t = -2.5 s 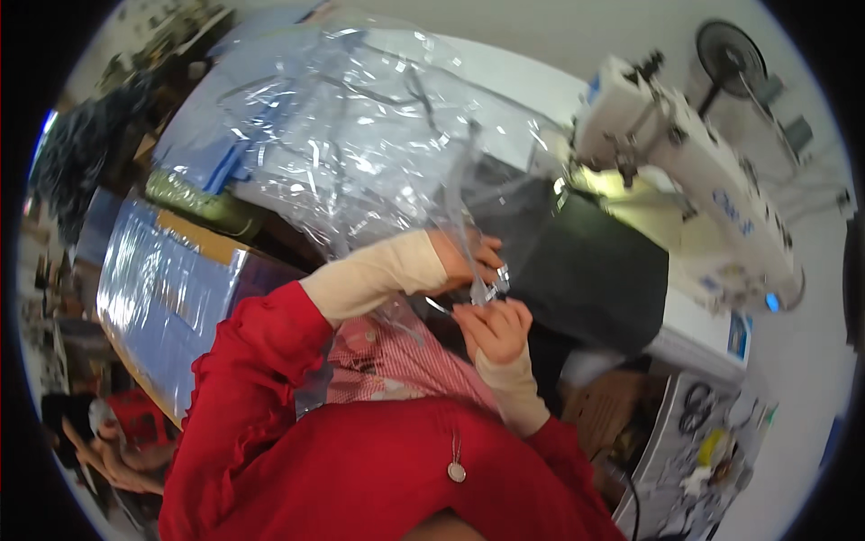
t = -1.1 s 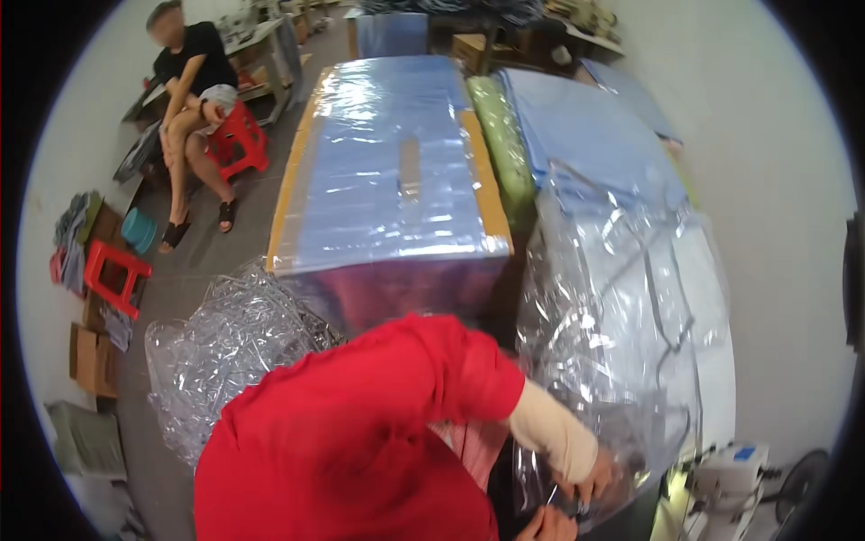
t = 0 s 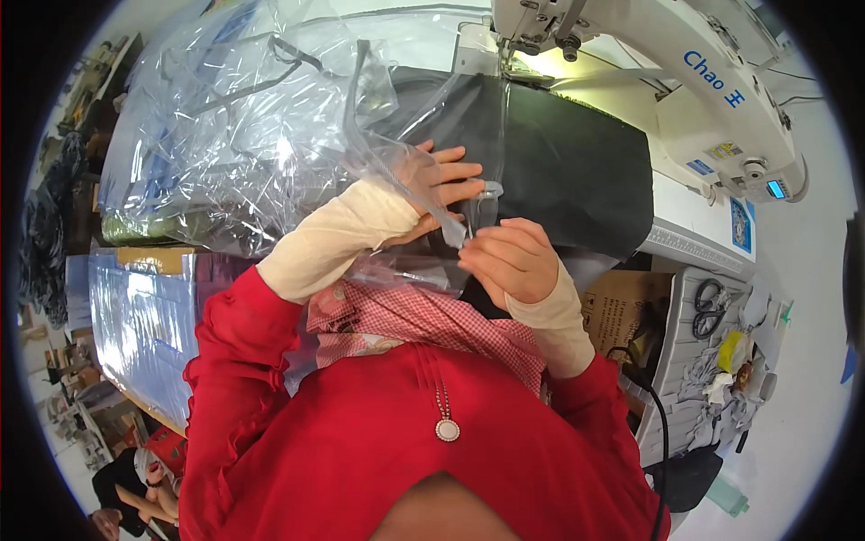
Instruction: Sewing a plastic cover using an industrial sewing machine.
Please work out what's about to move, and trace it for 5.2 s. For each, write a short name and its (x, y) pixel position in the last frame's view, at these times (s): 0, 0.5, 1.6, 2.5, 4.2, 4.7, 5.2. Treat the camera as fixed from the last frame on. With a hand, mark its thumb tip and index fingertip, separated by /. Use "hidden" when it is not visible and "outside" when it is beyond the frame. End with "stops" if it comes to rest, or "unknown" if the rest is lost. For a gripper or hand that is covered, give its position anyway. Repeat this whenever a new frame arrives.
clear plastic cover with grey trim: (297, 142) (314, 126) (321, 138) (321, 143) (352, 92) (323, 65) (311, 80)
left hand: (448, 217)/(476, 187) (462, 153)/(487, 137) (453, 151)/(462, 132) (468, 164)/(505, 146) (463, 146)/(501, 132) (471, 105)/(501, 94) (489, 91)/(493, 87)
right hand: (473, 266)/(471, 255) (491, 214)/(487, 202) (519, 150)/(517, 113) (518, 148)/(526, 156) (489, 203)/(484, 188) (490, 161)/(486, 144) (487, 160)/(486, 147)

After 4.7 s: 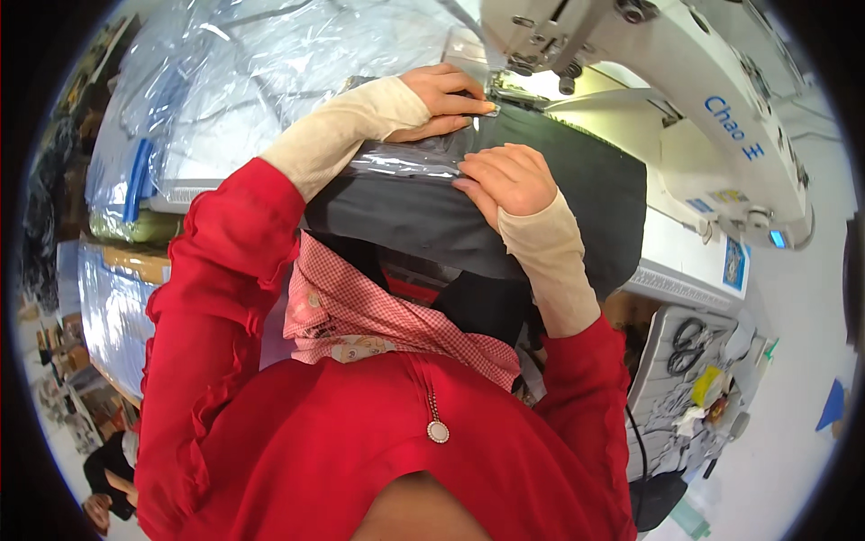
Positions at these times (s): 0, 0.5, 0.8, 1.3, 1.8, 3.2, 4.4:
clear plastic cover with grey trim: (297, 74) (286, 89) (298, 74) (297, 63) (295, 60) (237, 27) (237, 215)
left hand: (459, 119)/(492, 109) (480, 105)/(485, 99) (469, 101)/(485, 92) (473, 75)/(473, 71) (470, 66)/(468, 64) unknown
right hand: (472, 186)/(468, 169) (470, 184)/(469, 171) (470, 177)/(473, 167) (480, 162)/(482, 153) (485, 147)/(487, 139) (481, 109)/(490, 85) (390, 372)/(375, 354)

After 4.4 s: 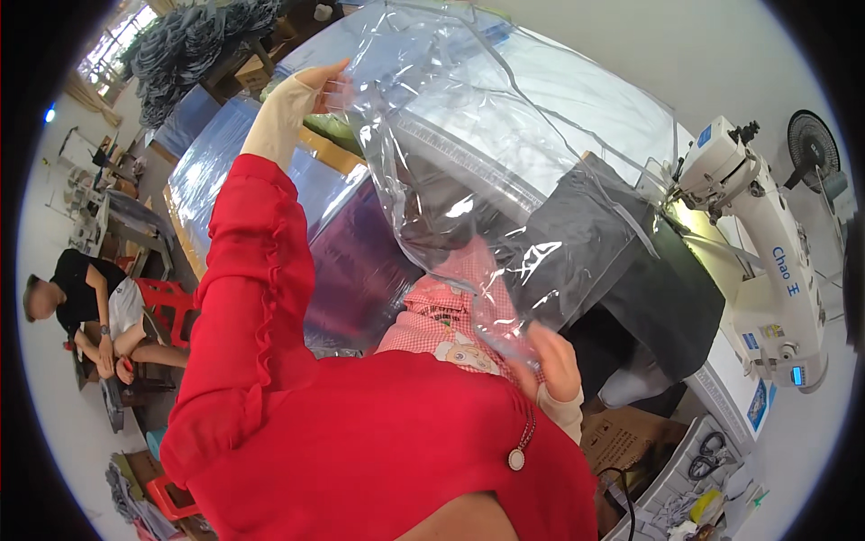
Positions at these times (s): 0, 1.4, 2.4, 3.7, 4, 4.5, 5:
clear plastic cover with grey trim: (480, 176) (470, 191) (488, 189) (474, 200) (498, 184) (534, 141) (562, 123)
left hand: (348, 59)/(349, 77) (230, 76)/(233, 76) (331, 122)/(330, 103) (277, 95)/(248, 68) (280, 76)/(247, 53) (337, 38)/(297, 15) (508, 50)/outside
right hand: (515, 365)/(530, 336) (546, 383)/(547, 368) (531, 385)/(525, 364) (522, 401)/(519, 380) (544, 396)/(545, 378) (618, 329)/(613, 306) (637, 261)/(636, 249)

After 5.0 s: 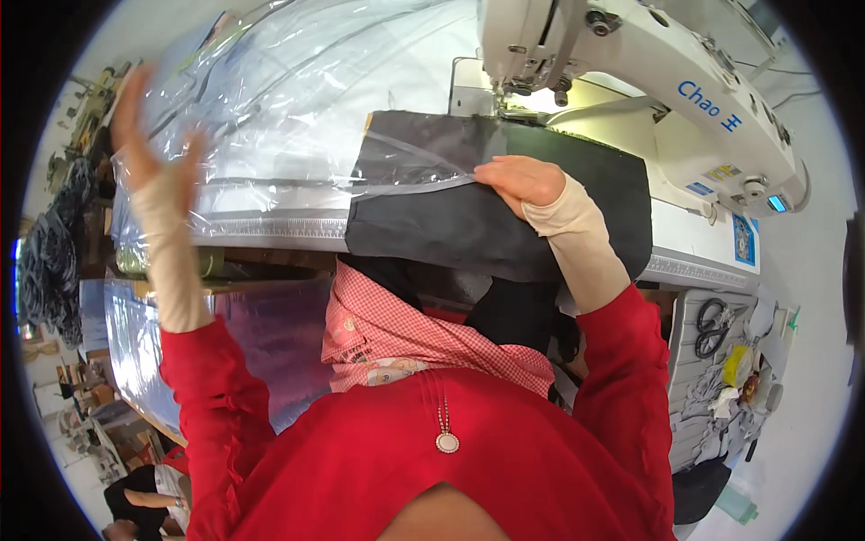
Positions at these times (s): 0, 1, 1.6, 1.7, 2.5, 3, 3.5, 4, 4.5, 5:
clear plastic cover with grey trim: (304, 115) (304, 143) (299, 128) (298, 122) (288, 120) (284, 114) (258, 101) (238, 205) (185, 204) (264, 183)
left hand: (189, 116)/(148, 65) (458, 228)/(478, 190) (465, 204)/(482, 177) (467, 190)/(481, 165) (496, 160)/(489, 124) (483, 135)/(480, 118) (290, 66)/(285, 56) (180, 284)/(138, 291) unknown
right hand: (496, 185)/(482, 178) (518, 188)/(507, 175) (510, 197)/(497, 179) (509, 195)/(500, 177) (509, 193)/(504, 181) (513, 189)/(506, 178) (474, 192)/(511, 108) (488, 298)/(487, 268) (560, 281)/(539, 283) (430, 319)/(418, 304)

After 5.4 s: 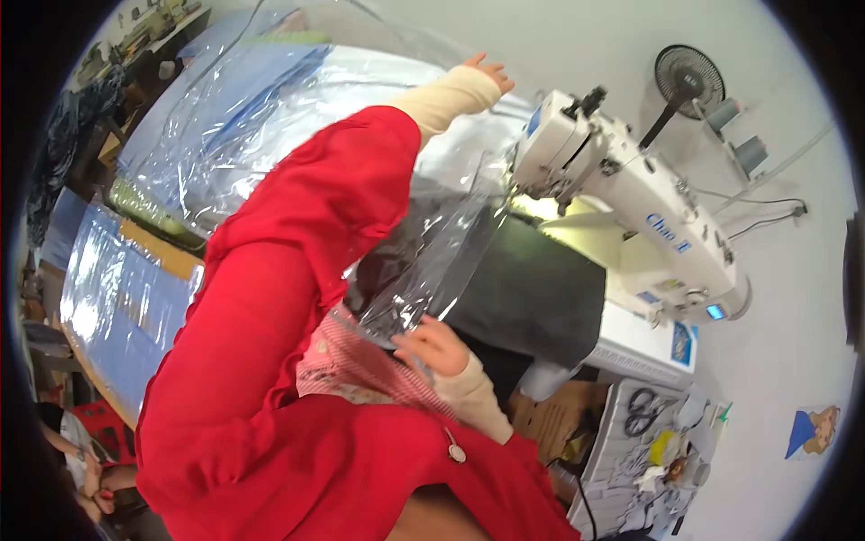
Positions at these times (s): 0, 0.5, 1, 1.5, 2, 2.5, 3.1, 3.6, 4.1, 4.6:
clear plastic cover with grey trim: (365, 149) (367, 152) (364, 211) (346, 190) (353, 189) (363, 182) (375, 194) (369, 197) (353, 192) (340, 191)
left hand: (477, 96)/(511, 85) outside (254, 53)/(279, 35) (489, 196)/(506, 189) (492, 224)/(502, 185) (494, 210)/(499, 172) (496, 278)/(500, 261) (489, 281)/(487, 278) (482, 291)/(485, 290) (358, 122)/(363, 87)
right hand: (402, 351)/(396, 338) (420, 360)/(405, 342) (420, 370)/(416, 354) (439, 377)/(430, 362) (447, 387)/(436, 368) (460, 377)/(455, 357) (489, 307)/(501, 283) (503, 285)/(521, 277) (492, 294)/(500, 280) (498, 301)/(503, 295)

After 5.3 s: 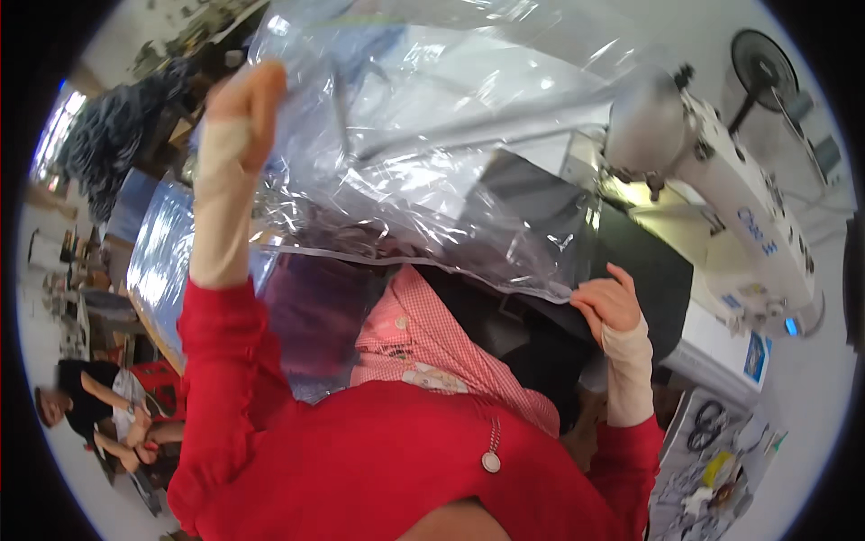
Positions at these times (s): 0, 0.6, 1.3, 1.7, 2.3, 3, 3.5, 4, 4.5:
clear plastic cover with grey trim: (426, 162) (394, 167) (389, 100) (422, 108) (424, 110) (428, 126) (446, 132) (420, 142) (419, 143)
left hand: (272, 75)/(274, 92) (244, 186)/(247, 192) (258, 96)/(235, 86) (429, 107)/(465, 48) (414, 105)/(413, 74) (379, 71)/(373, 30) (380, 92)/(382, 93) (313, 116)/(312, 116) (559, 172)/(579, 158)
right hand: (578, 302)/(580, 297) (585, 287)/(587, 288) (572, 280)/(575, 269) (573, 280)/(577, 264) (565, 279)/(566, 270) (546, 286)/(549, 281) (547, 294)/(548, 288) stops

